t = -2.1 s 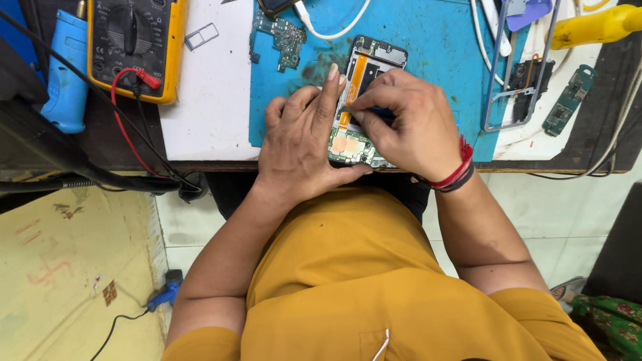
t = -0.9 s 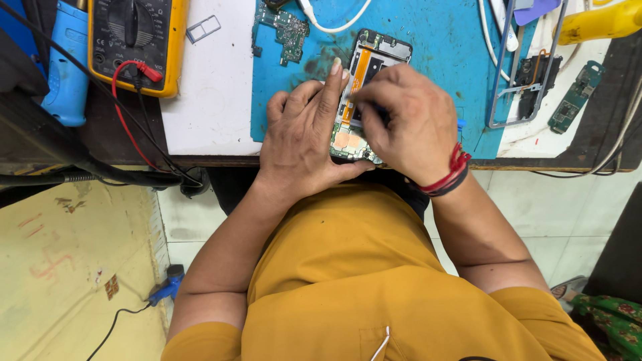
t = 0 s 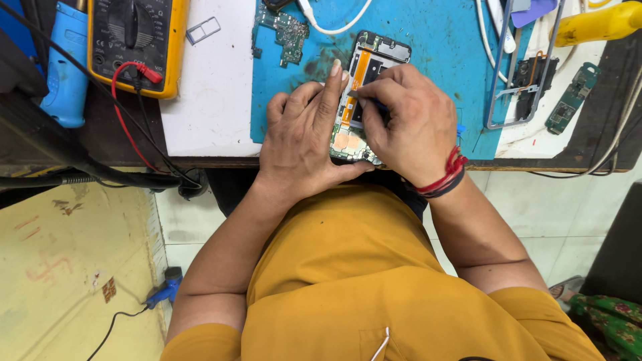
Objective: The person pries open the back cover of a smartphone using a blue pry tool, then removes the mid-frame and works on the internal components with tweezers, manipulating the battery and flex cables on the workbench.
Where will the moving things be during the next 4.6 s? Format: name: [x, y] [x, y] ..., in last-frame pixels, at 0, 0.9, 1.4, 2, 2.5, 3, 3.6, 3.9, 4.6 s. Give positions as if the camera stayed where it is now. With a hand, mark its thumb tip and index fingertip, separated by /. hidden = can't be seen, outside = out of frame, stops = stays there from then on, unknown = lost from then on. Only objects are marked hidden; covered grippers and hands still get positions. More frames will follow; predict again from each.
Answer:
opened smartphone with orange flex cable: [367, 87] [367, 88] [366, 90] [365, 93] [366, 95] [360, 93] [350, 103] [348, 102] [354, 106]
blue utility knife pry tool: [382, 108] [382, 116] [383, 116] [386, 121] [400, 116] [453, 72] [477, 77] stops
left hand: [371, 175]/[332, 68] [369, 174]/[332, 67] [368, 173]/[331, 67] [368, 173]/[331, 67] [368, 171]/[329, 65] [377, 145]/[329, 60] [329, 113]/[363, 88] [376, 145]/[380, 98] [377, 167]/[363, 110]
right hand: [364, 104]/[361, 95] [361, 109]/[356, 102] [360, 113]/[355, 104] [361, 117]/[356, 108] [368, 112]/[368, 102] [403, 102]/[412, 83] [412, 119]/[425, 103] [403, 117]/[416, 102] [442, 161]/[449, 160]

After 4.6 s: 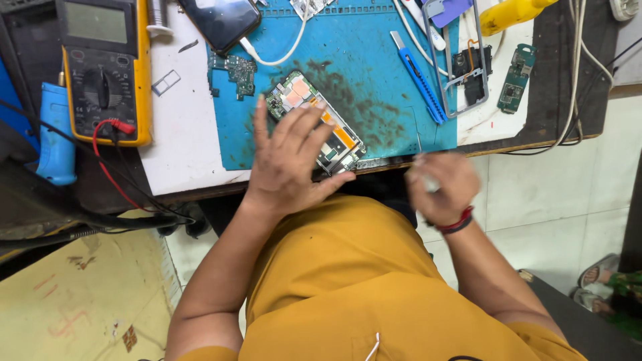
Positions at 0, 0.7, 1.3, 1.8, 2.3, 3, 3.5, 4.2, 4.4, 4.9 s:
metal tweezers: hidden [470, 23] [475, 31] [403, 116] [374, 147] [375, 140] [374, 143] [378, 140] [374, 138] [370, 138]
left hand: [354, 175]/[330, 125] [336, 155]/[323, 135] [333, 149]/[323, 131] [350, 159]/[321, 120] [362, 172]/[324, 116] stops
right hand: [417, 159]/[421, 156] [454, 69]/[458, 51] [460, 48]/[463, 45] [381, 108]/[384, 105] [350, 131]/[345, 120] [350, 124]/[344, 114] stops

